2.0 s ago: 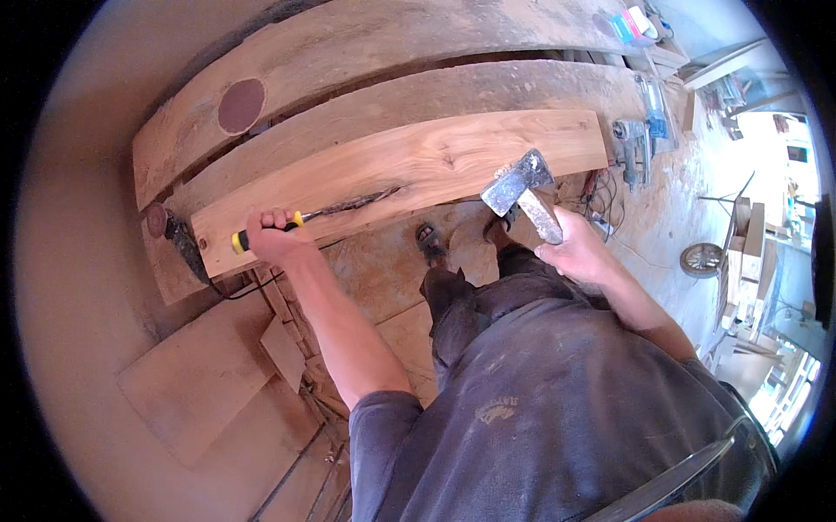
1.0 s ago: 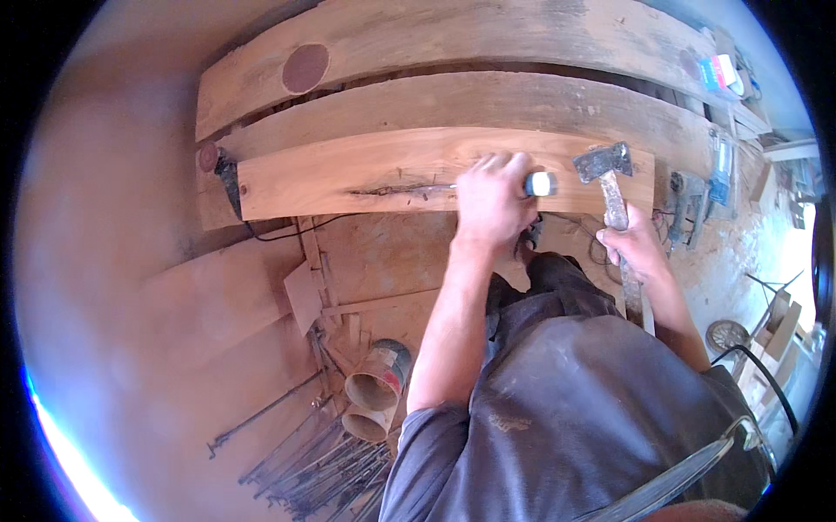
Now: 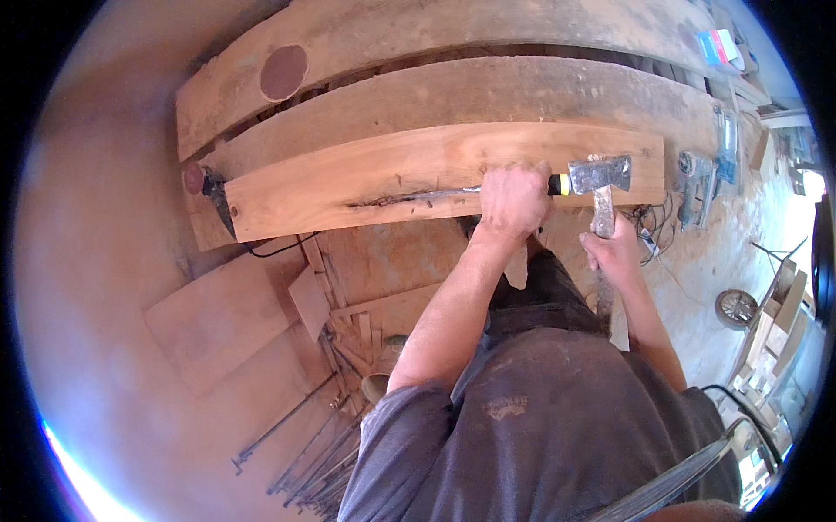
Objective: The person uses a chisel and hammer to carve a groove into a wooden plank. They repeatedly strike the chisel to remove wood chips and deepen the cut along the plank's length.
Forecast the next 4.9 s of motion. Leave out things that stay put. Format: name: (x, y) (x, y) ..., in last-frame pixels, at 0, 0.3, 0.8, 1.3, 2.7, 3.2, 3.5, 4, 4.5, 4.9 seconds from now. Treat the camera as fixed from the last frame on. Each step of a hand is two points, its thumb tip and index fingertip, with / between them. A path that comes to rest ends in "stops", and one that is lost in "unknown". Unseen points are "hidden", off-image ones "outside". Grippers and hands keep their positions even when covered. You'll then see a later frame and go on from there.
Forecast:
chisel with yellow and black handle: (499, 188) (494, 181) (489, 182) (488, 181) (487, 205) (493, 199) (486, 200) (480, 200) (472, 192) (448, 195)
hatchet-style hammer with wooden handle: (604, 209) (598, 206) (598, 191) (636, 197) (612, 182) (639, 190) (611, 203) (612, 214) (616, 206) (601, 200)
left hand: (540, 188)/(536, 182) (536, 178)/(533, 172) (529, 177)/(526, 171) (524, 178)/(523, 171) (536, 221)/(530, 202) (541, 207)/(531, 195) (531, 208)/(524, 196) (523, 214)/(516, 197) (516, 199)/(509, 185) (490, 181)/(477, 187)
right hand: (584, 235)/(593, 228) (591, 222)/(602, 218) (581, 221)/(590, 216) (605, 206)/(612, 207) (587, 210)/(597, 202) (600, 209)/(612, 204) (590, 226)/(600, 221) (581, 231)/(593, 228) (570, 231)/(580, 229) (569, 223)/(580, 220)

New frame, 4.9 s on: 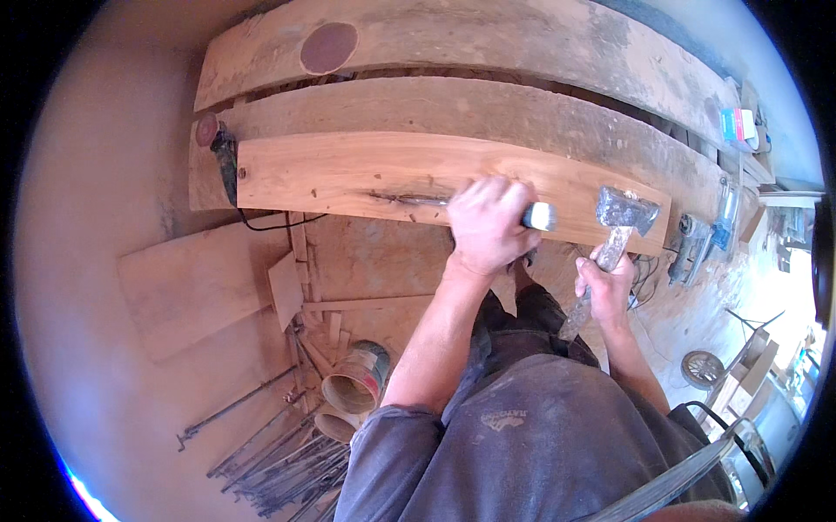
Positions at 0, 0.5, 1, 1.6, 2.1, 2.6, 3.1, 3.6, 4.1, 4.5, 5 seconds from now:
chisel with yellow and black handle: (489, 209) (499, 228) (493, 237) (500, 239) (510, 214) (506, 203) (329, 174) (343, 198) (348, 194) (354, 195) (407, 143)
hatchet-style hammer with wooden handle: (615, 244) (616, 234) (628, 221) (647, 220) (672, 228) (621, 238) (620, 230) (607, 224) (601, 216) (600, 202) (664, 152)
left hand: (531, 205)/(519, 208) (557, 247)/(543, 236) (554, 263)/(536, 248) (562, 258)/(535, 250) (561, 219)/(550, 212) (549, 208)/(544, 197) (321, 125)/(324, 167) (341, 160)/(338, 194) (352, 155)/(346, 183) (369, 152)/(360, 180) (454, 113)/(430, 143)
right hand: (582, 260)/(592, 259) (588, 249)/(598, 246) (597, 239)/(610, 232) (613, 235)/(624, 229) (633, 235)/(646, 231) (594, 250)/(604, 234) (591, 255)/(602, 250) (579, 254)/(589, 240) (575, 249)/(586, 239) (572, 244)/(579, 222) (592, 179)/(613, 166)

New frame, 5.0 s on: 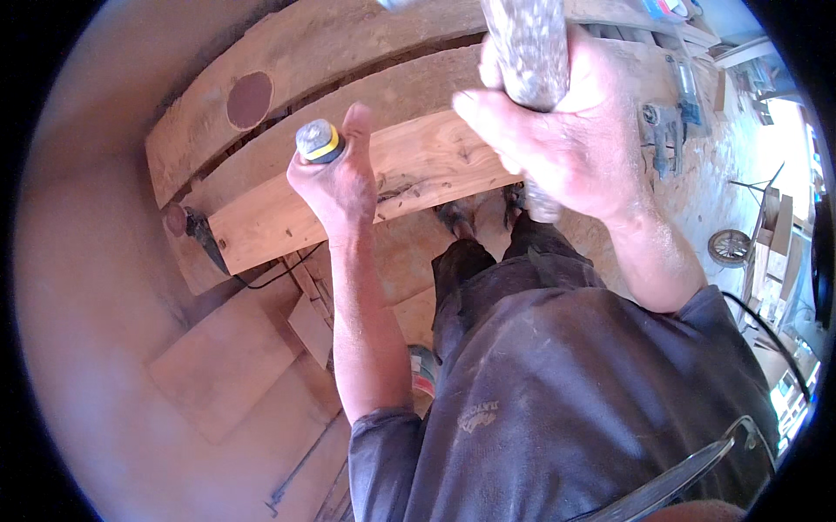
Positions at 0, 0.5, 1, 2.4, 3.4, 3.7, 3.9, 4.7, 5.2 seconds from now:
chisel with yellow and black handle: (329, 154) (281, 220) (292, 208) (296, 207) (257, 251) (301, 255) (443, 203) (432, 182) (449, 166)
hatchet-style hammer with wooden handle: (528, 46) (449, 118) (469, 150) (451, 119) (495, 179) (501, 158) (514, 134) (541, 171) (548, 131)
left hand: (356, 111)/(349, 145) (254, 183)/(270, 205) (286, 165)/(288, 191) (301, 170)/(301, 193) (225, 232)/(240, 256) (308, 210)/(316, 226) (479, 198)/(469, 196) (479, 173)/(462, 163) (487, 153)/(478, 144)
right hand: (468, 107)/(486, 85) (495, 165)/(502, 151) (499, 194)/(512, 178) (487, 165)/(486, 131) (518, 219)/(523, 194) (523, 192)/(521, 179) (532, 162)/(529, 152) (534, 187)/(530, 177) (550, 175)/(553, 160)

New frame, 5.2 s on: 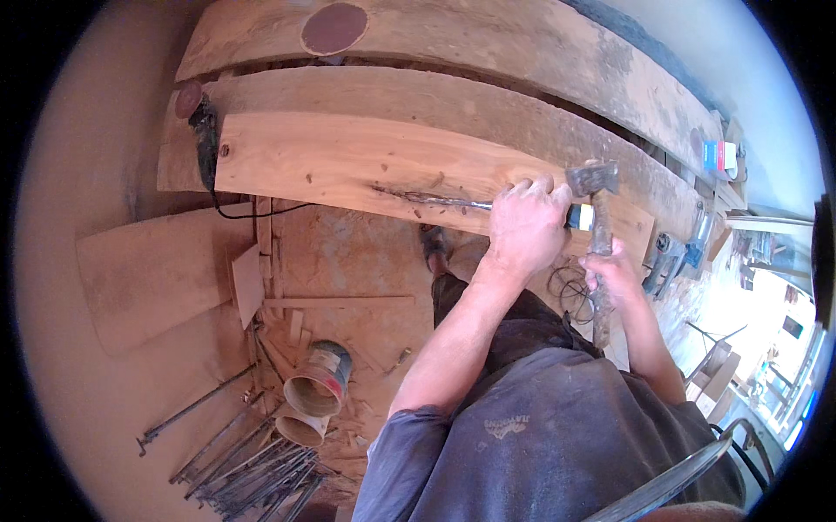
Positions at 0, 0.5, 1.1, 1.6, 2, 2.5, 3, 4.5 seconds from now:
chisel with yellow and black handle: (516, 209) (511, 209) (504, 214) (499, 203) (494, 209) (495, 200) (495, 194) (490, 225)
hatchet-style hammer with wooden handle: (600, 222) (641, 232) (588, 238) (594, 240) (589, 246) (621, 243) (629, 237) (628, 224)
left hand: (554, 216)/(555, 205) (546, 216)/(547, 208) (533, 224)/(535, 216) (530, 209)/(531, 203) (528, 215)/(527, 211) (529, 202)/(529, 195) (531, 195)/(532, 189) (537, 247)/(529, 229)
right hand: (582, 260)/(590, 248) (597, 254)/(605, 251) (569, 270)/(579, 268) (571, 272)/(576, 271) (566, 278)/(573, 277) (586, 262)/(594, 262) (582, 257)/(589, 258) (593, 253)/(605, 246)

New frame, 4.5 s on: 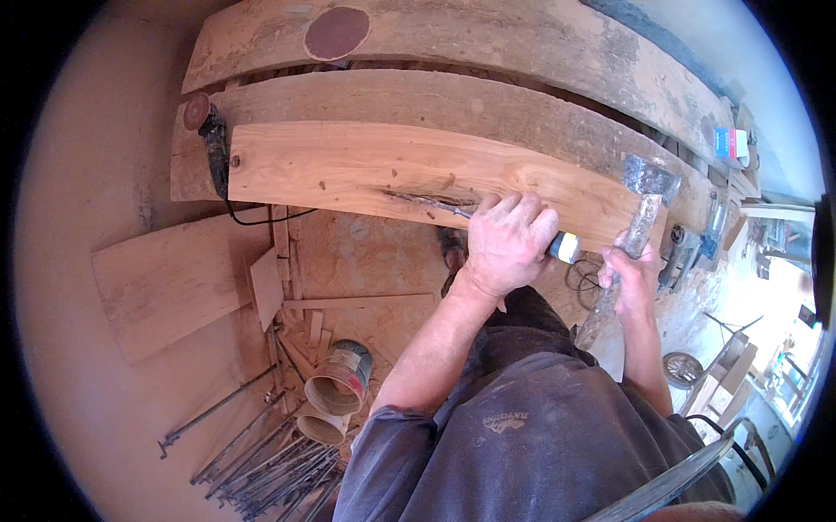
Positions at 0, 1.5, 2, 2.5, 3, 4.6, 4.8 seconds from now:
chisel with yellow and black handle: (503, 226) (512, 204) (509, 193) (508, 229) (492, 214) (304, 233) (305, 253)
hatchet-style hammer with wooden handle: (641, 219) (626, 245) (617, 228) (667, 229) (658, 226) (643, 209) (645, 204)
left hand: (550, 246)/(542, 229) (542, 209)/(532, 195) (539, 193)/(529, 185) (560, 231)/(538, 225) (542, 213)/(518, 209) (300, 203)/(292, 220) (311, 214)/(300, 234)
right hand: (607, 249)/(619, 242) (601, 259)/(611, 252) (591, 260)/(599, 250) (619, 254)/(632, 249) (609, 256)/(623, 250) stops

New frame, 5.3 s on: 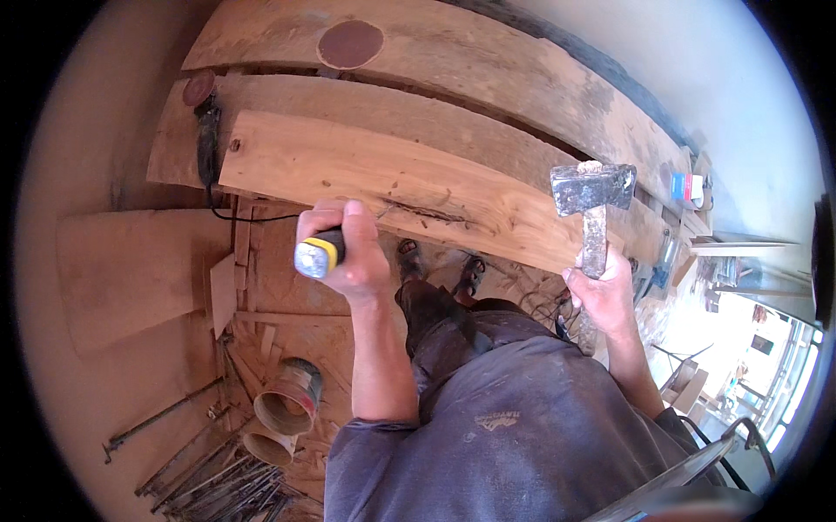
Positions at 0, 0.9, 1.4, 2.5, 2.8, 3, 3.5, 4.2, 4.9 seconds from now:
chisel with yellow and black handle: (337, 241) (483, 234) (455, 216) (449, 233) (478, 239) (474, 229) (479, 228) (447, 206) (348, 177)
hatchet-style hammer with wooden handle: (594, 224) (601, 215) (650, 228) (605, 202) (602, 209) (597, 209) (597, 206) (708, 257) (476, 161)
left hand: (355, 204)/(345, 222) (518, 239)/(506, 231) (484, 206)/(477, 207) (495, 234)/(483, 233) (512, 242)/(499, 236) (509, 227)/(495, 222) (512, 229)/(500, 223) (476, 191)/(466, 197) (369, 148)/(357, 156)
right hand: (567, 271)/(578, 263) (573, 263)/(584, 253) (599, 260)/(612, 254) (575, 254)/(586, 245) (574, 258)/(586, 246) (573, 260)/(584, 249) (573, 257)/(584, 245) (612, 240)/(628, 234) (533, 213)/(537, 190)

